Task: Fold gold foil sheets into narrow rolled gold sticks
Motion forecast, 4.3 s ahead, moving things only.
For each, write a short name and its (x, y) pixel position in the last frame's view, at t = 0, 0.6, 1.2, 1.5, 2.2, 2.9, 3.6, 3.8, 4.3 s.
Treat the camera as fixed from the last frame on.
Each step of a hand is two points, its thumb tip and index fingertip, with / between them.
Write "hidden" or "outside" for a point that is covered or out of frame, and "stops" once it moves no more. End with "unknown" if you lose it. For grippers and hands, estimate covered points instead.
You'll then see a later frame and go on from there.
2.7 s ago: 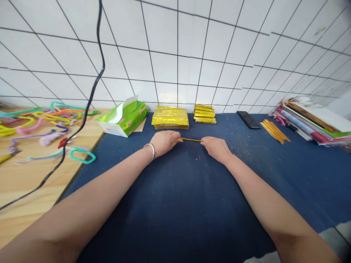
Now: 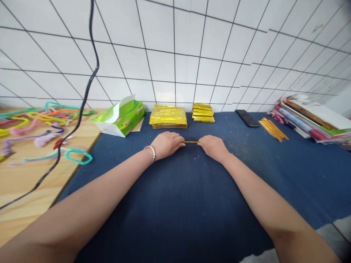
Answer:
left hand: (185, 145)/(183, 143) (188, 147)/(187, 149) (182, 144)/(187, 143) (178, 143)/(187, 141) (182, 146)/(190, 145) (183, 144)/(181, 143) (182, 144)/(177, 142) stops
right hand: (199, 144)/(202, 145) (194, 147)/(194, 149) (198, 145)/(195, 145) (199, 144)/(196, 143) (194, 146)/(195, 148) (197, 145)/(199, 146) (199, 144)/(201, 144) stops

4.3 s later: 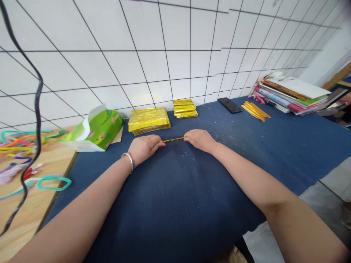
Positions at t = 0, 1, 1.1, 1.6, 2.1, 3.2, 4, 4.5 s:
folded gold foil strip: (174, 140) (174, 139) (174, 139) (174, 138) (174, 139) (176, 146) (174, 141) (174, 139)
left hand: (164, 144)/(160, 144) (164, 144)/(160, 144) (163, 143)/(160, 143) (160, 142)/(160, 142) (161, 142)/(160, 143) (174, 148)/(171, 150) (166, 144)/(167, 143) (160, 143)/(165, 140)
right hand: (186, 139)/(187, 139) (186, 139)/(189, 139) (186, 139)/(189, 139) (187, 138)/(189, 139) (187, 138)/(190, 138) (178, 147)/(182, 149) (182, 142)/(182, 141) (187, 140)/(183, 140)

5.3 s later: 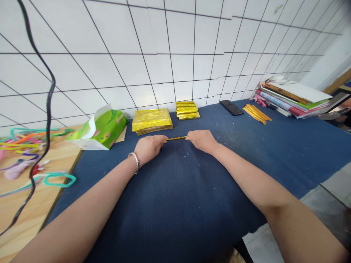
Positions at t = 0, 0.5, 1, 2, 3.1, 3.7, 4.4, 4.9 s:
left hand: (163, 143)/(167, 140) (164, 143)/(167, 140) (176, 146)/(178, 143) (172, 139)/(171, 142) (171, 142)/(170, 130) (172, 143)/(171, 128) (172, 145)/(169, 128) (173, 145)/(175, 131)
right hand: (187, 138)/(192, 139) (186, 138)/(192, 138) (180, 135)/(181, 135) (176, 141)/(175, 147) (176, 142)/(173, 143) stops

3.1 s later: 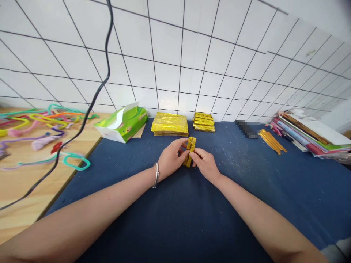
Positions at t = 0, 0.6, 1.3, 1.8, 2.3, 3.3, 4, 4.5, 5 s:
left hand: (187, 152)/(189, 141) (187, 154)/(190, 138) (186, 155)/(188, 138) (188, 156)/(193, 142) (187, 154)/(190, 141) (188, 154)/(191, 149) stops

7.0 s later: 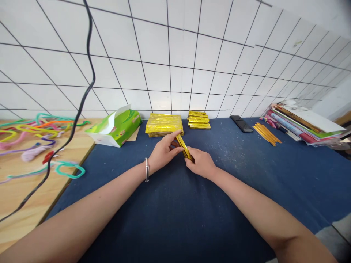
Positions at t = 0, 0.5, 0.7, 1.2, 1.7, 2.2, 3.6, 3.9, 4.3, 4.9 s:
left hand: (182, 148)/(181, 131) (180, 148)/(186, 141) (180, 148)/(184, 142) (186, 156)/(190, 149) (185, 152)/(188, 146) (184, 150)/(189, 147) (183, 148)/(181, 147) stops
right hand: (188, 159)/(186, 153) (192, 156)/(187, 146) (196, 150)/(192, 140) (193, 152)/(190, 142) (194, 148)/(195, 144) (195, 146)/(193, 147) (193, 148)/(191, 148) stops

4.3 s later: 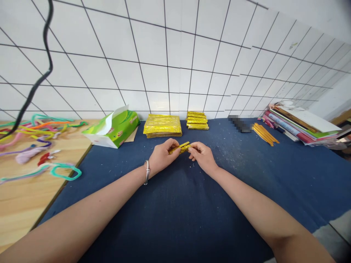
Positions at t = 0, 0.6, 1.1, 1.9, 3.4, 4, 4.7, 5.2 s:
right hand: (191, 149)/(189, 148) (191, 149)/(187, 149) (190, 150)/(187, 149) (190, 149)/(188, 151) (191, 149)/(189, 147) (191, 149)/(189, 147) (189, 154)/(186, 148) (188, 155)/(186, 151)

